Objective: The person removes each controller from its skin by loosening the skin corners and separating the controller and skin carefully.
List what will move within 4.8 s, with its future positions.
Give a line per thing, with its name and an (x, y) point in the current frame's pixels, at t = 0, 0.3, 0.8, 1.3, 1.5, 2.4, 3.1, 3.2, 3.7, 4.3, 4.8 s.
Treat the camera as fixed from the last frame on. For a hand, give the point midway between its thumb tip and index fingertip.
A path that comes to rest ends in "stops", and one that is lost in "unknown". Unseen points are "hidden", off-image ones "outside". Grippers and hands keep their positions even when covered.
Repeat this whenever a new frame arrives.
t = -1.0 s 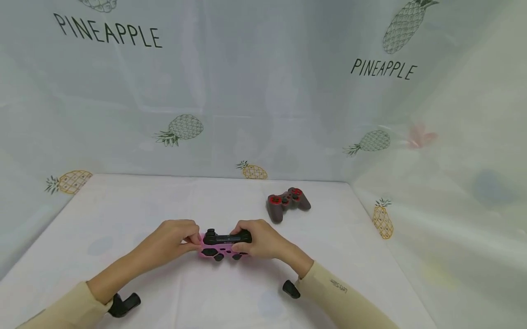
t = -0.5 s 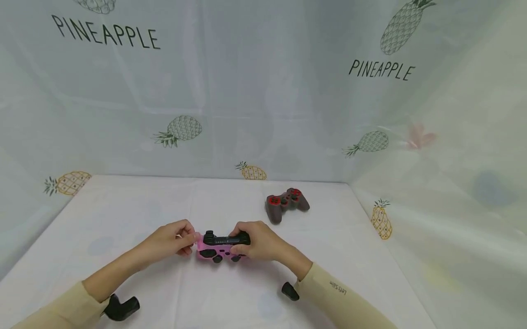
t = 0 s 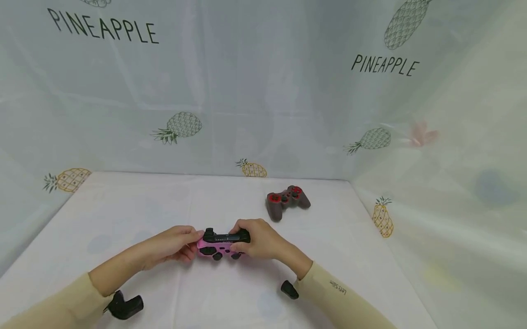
black game controller: (225, 239) (225, 238) (225, 239) (225, 238) (224, 238) (225, 235) (227, 229) (227, 229) (228, 224) (228, 220) (228, 218)
pink silicone controller skin: (223, 249) (223, 248) (223, 248) (223, 248) (222, 248) (223, 246) (227, 239) (226, 238) (227, 233) (227, 229) (227, 226)
left hand: (199, 245) (199, 244) (199, 246) (191, 248) (189, 253) (200, 232) (209, 231) (210, 235) (212, 230) (213, 224) (212, 221)
right hand: (230, 247) (230, 245) (230, 246) (231, 245) (231, 244) (230, 236) (245, 232) (246, 231) (246, 227) (246, 223) (247, 221)

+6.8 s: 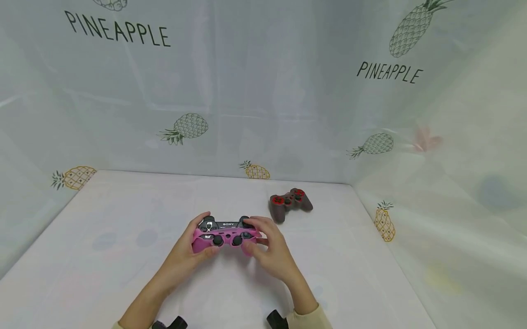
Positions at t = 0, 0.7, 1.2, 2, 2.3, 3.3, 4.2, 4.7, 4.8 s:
right hand: (244, 235) (244, 242) (245, 240) (243, 246) (242, 248) (241, 250) (242, 245) (237, 243) (236, 244)

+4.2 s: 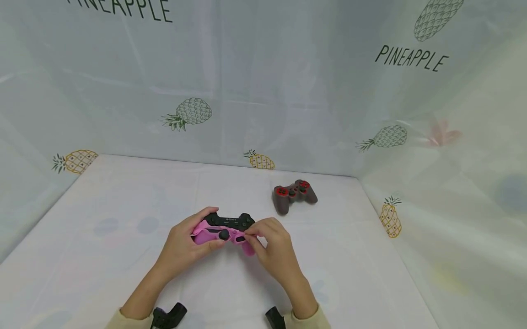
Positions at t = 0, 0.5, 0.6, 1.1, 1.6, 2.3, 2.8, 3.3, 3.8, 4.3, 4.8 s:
black game controller: (228, 224) (229, 224) (231, 226) (234, 233) (235, 233) (232, 230) (230, 226) (231, 226) (230, 223) (226, 214) (231, 209)
pink silicone controller skin: (226, 237) (228, 237) (229, 238) (228, 243) (228, 244) (224, 240) (220, 236) (222, 236) (226, 235) (225, 225) (230, 220)
left hand: (220, 228) (222, 230) (224, 231) (229, 237) (229, 238) (225, 234) (220, 228) (221, 230) (220, 227) (212, 218) (214, 211)
right hand: (245, 239) (240, 237) (239, 238) (237, 245) (240, 246) (237, 243) (233, 248) (234, 245) (235, 239) (245, 229) (250, 225)

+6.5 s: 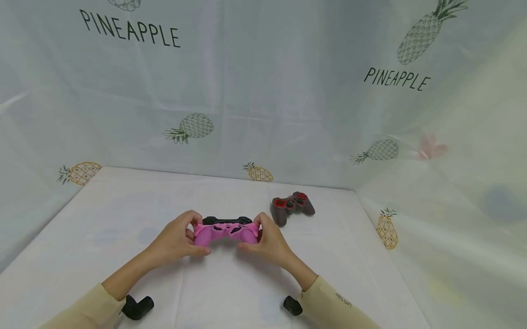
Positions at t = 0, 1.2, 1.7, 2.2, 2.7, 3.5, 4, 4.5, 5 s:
black game controller: (226, 221) (226, 217) (223, 212) (222, 215) (220, 212) (220, 211) stops
pink silicone controller skin: (226, 230) (226, 225) (223, 220) (222, 223) (219, 219) stops
left hand: (203, 243) (202, 240) (201, 230) (200, 234) (200, 227) (198, 228) stops
right hand: (247, 241) (248, 233) (246, 229) (244, 229) (241, 228) (242, 228) (241, 227) stops

